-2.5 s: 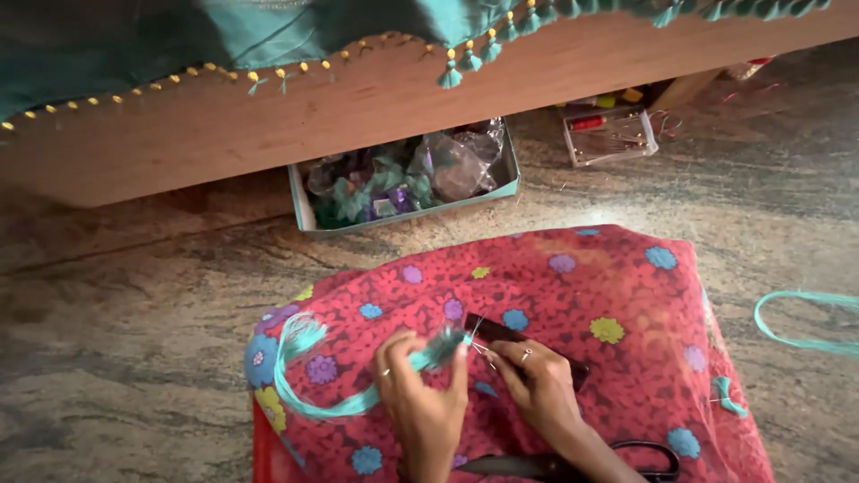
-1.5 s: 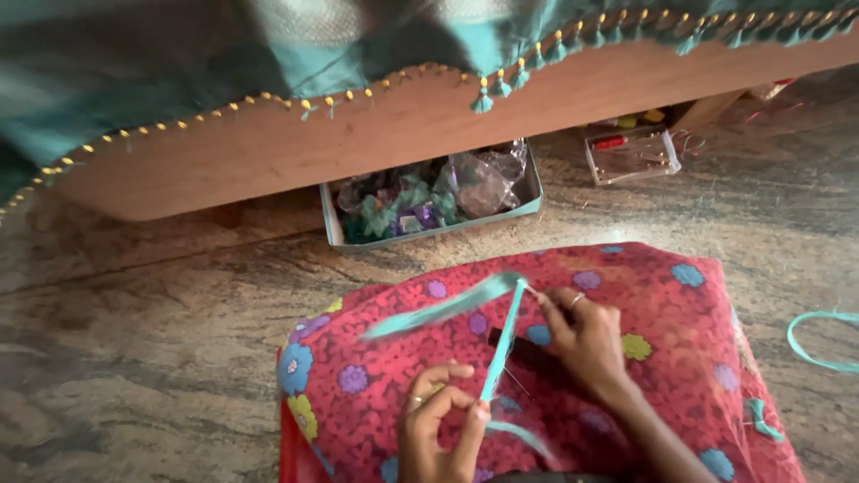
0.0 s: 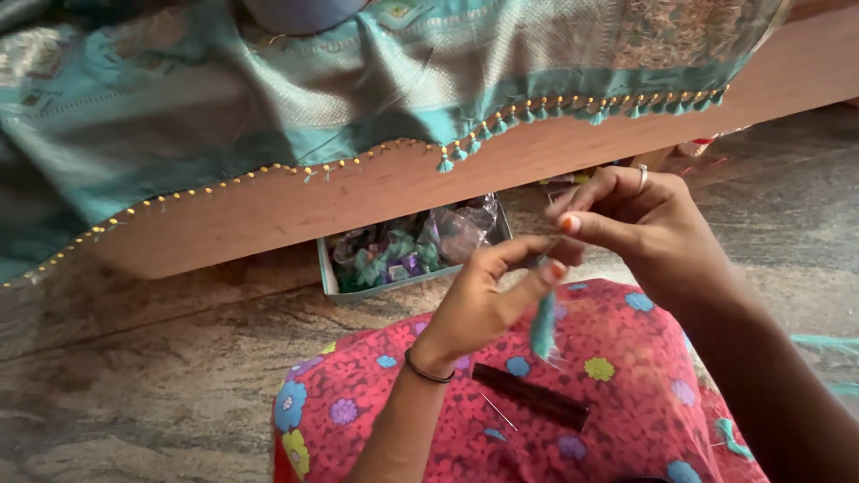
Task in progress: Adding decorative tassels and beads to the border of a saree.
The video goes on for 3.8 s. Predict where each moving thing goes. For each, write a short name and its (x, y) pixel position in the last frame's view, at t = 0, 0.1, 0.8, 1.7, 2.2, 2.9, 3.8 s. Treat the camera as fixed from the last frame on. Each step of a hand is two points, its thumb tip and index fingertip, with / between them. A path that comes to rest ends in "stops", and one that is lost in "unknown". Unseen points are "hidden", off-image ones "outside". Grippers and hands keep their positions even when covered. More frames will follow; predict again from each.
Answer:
turquoise thread bundle on a needle: (544, 319) (559, 316) (571, 303) (613, 249) (644, 333) (624, 361) (613, 338)
dark brown comb: (530, 394) (530, 394) (530, 394) (509, 390) (685, 327) hidden hidden
left hand: (554, 265)/(570, 255) (542, 263)/(561, 253) (550, 276)/(552, 278) (642, 199)/(645, 191) (605, 364)/(609, 361) (567, 382)/(576, 387) (559, 363)/(568, 369)
right hand: (570, 225)/(570, 220) (572, 219)/(572, 217) (562, 223)/(566, 225) (531, 417)/(525, 387) (699, 364)/(691, 363) (678, 349)/(674, 344) (632, 363)/(618, 340)

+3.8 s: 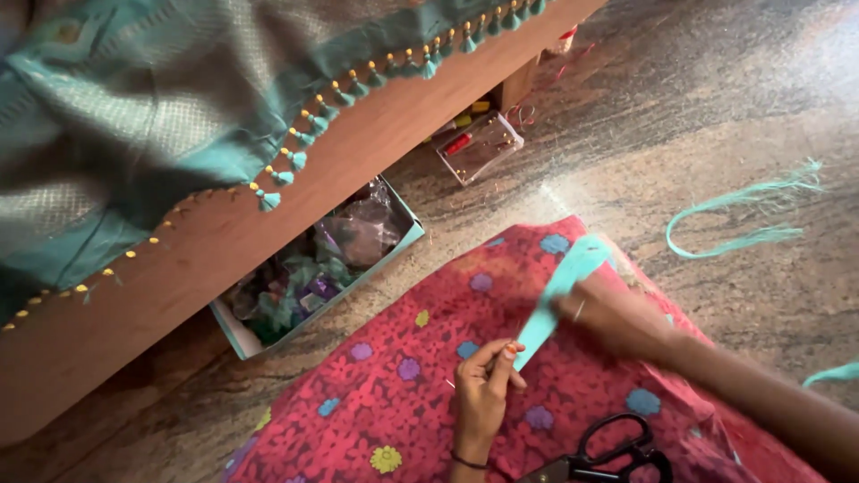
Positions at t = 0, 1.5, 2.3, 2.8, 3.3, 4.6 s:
turquoise thread bundle on a needle: (554, 298) (548, 301) (545, 309) (539, 311) (536, 313) (522, 321)
dark brown comb: hidden (558, 227) (566, 216) (598, 192) (569, 197) hidden
left hand: (511, 347)/(523, 346) (516, 366)/(524, 360) (506, 376)/(516, 363) (494, 381)/(501, 368) (492, 381)/(497, 370) (485, 375)/(486, 367)
right hand: (582, 309)/(562, 291) (582, 266)/(575, 256) (583, 264)/(580, 261) (593, 237)/(595, 229) (572, 244)/(573, 236) (583, 299)/(579, 291)

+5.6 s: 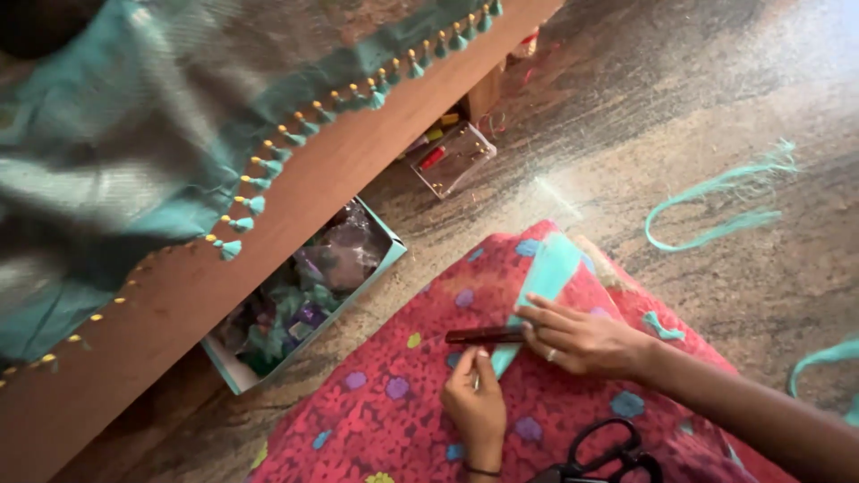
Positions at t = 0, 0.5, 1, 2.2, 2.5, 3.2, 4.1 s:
turquoise thread bundle on a needle: (540, 293) (521, 301) (517, 308) (514, 303) (515, 304) (517, 301) (509, 313)
dark brown comb: (497, 334) (548, 204) (520, 243) (564, 197) (554, 214) hidden (589, 247)
left hand: (483, 348)/(482, 335) (477, 359)/(474, 349) (474, 366)/(472, 355) (474, 367)/(473, 359) (481, 365)/(478, 358) (478, 369)/(475, 361) (468, 376)/(463, 363)
right hand: (552, 321)/(536, 306) (560, 242)/(566, 239) (544, 251)/(536, 240) (576, 233)/(573, 228) (584, 245)/(578, 232) (582, 306)/(571, 291) (611, 297)/(598, 276)

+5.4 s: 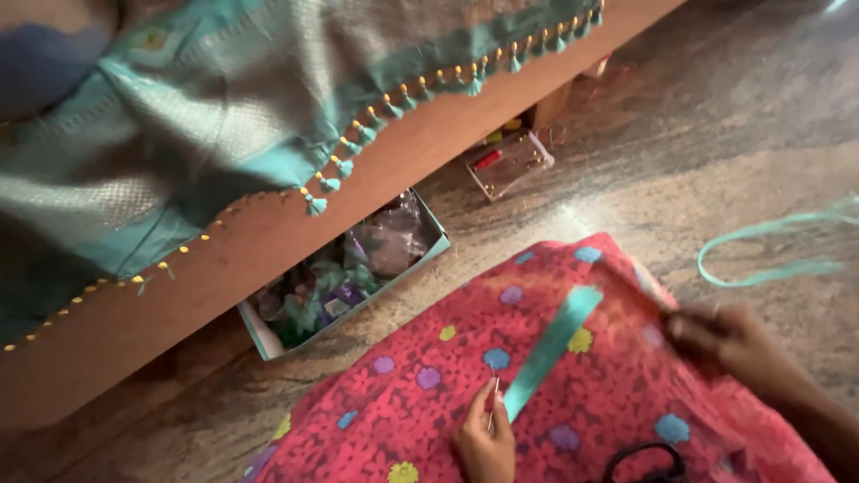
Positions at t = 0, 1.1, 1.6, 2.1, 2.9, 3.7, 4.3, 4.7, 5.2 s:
turquoise thread bundle on a needle: (550, 346) (486, 329) (473, 370) stops
large black-handled scissors: (636, 470) hidden hidden hidden hidden (479, 263) (478, 247) (484, 254) (488, 257)
left hand: (498, 397)/(492, 381) (303, 238)/(299, 229) (279, 224)/(270, 212) (266, 244)/(285, 243) (255, 264)/(258, 233) (249, 274)/(249, 239) (259, 275)/(267, 245) (277, 284)/(283, 264) (285, 276)/(295, 264)
right hand: (677, 333)/(668, 329) (483, 337)/(478, 328) unknown

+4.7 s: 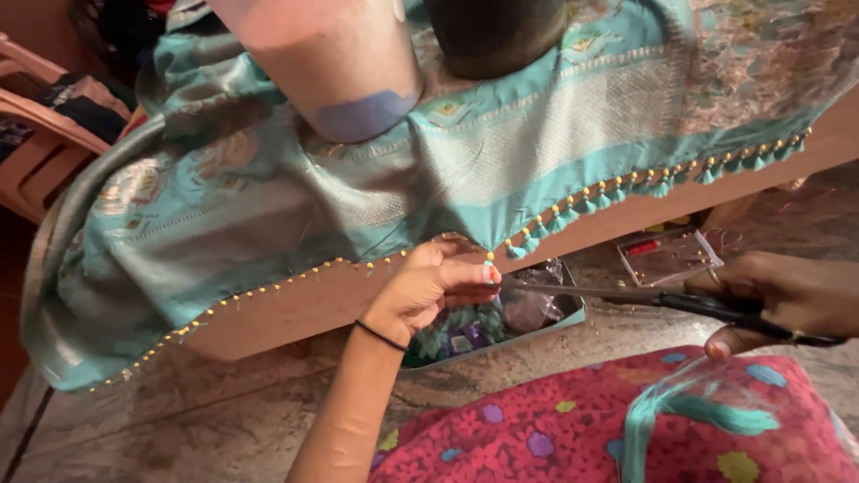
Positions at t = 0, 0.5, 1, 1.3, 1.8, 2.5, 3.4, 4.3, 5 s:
left hand: (486, 272)/(486, 259) (487, 269)/(490, 263) (484, 263)/(489, 255) (488, 266)/(490, 251) (483, 264)/(487, 256) (476, 268)/(478, 251) (474, 275)/(463, 247) (471, 276)/(467, 251) (476, 270)/(479, 264)
right hand: (715, 354)/(718, 319) (709, 356)/(721, 321) (726, 356)/(702, 304) (720, 356)/(710, 315) (710, 348)/(702, 305) (710, 360)/(719, 326) (710, 374)/(694, 328) (697, 355)/(683, 310) (715, 364)/(722, 323)

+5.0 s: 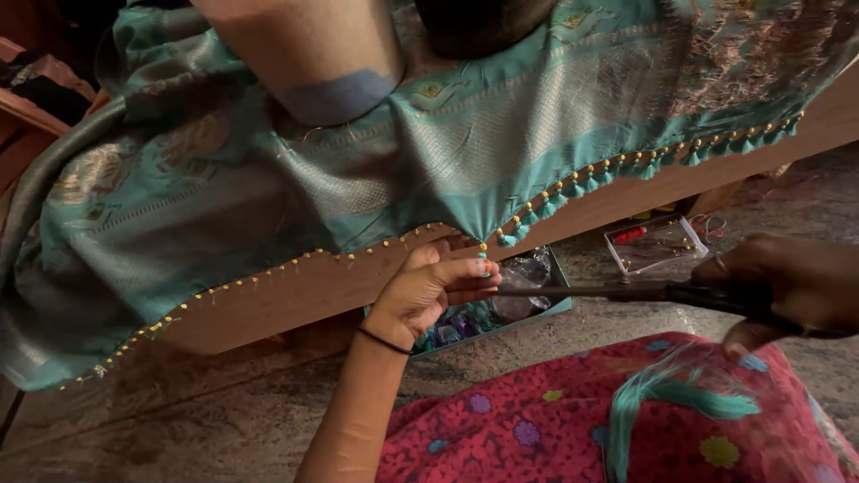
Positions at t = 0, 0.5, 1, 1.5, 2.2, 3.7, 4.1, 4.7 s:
left hand: (480, 264)/(481, 258) (479, 265)/(471, 241) (486, 263)/(483, 252) (485, 265)/(477, 242) (482, 267)/(477, 247) (471, 238)/(478, 233) (480, 245)/(481, 240) (484, 263)/(454, 227)
right hand: (726, 354)/(730, 312) (715, 337)/(701, 295) (708, 334)/(705, 297) (713, 344)/(707, 307) (723, 349)/(712, 307) unknown

